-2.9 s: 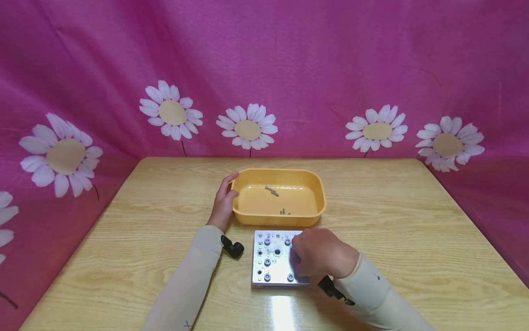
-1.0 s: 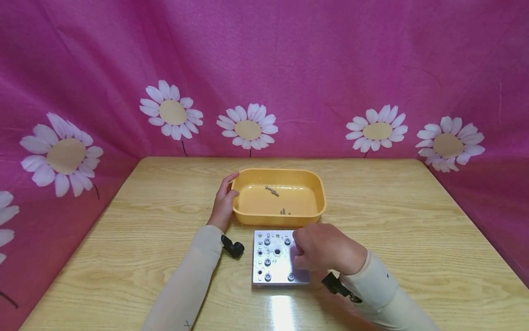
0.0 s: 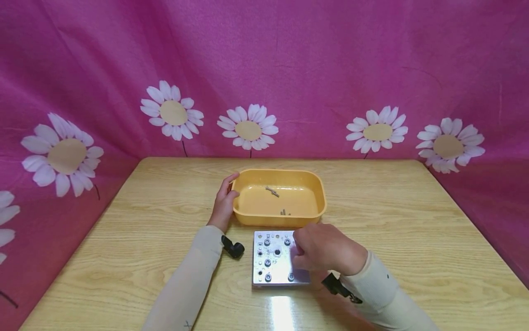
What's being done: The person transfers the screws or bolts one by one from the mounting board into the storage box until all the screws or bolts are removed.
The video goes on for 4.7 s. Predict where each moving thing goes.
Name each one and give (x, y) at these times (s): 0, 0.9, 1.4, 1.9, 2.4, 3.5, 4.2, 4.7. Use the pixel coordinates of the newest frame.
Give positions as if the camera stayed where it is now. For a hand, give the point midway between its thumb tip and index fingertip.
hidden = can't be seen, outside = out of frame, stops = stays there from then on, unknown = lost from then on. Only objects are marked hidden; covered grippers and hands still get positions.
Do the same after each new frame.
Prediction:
right hand: (307, 256) (302, 249) (298, 245) (299, 226) (291, 203) (287, 197) stops

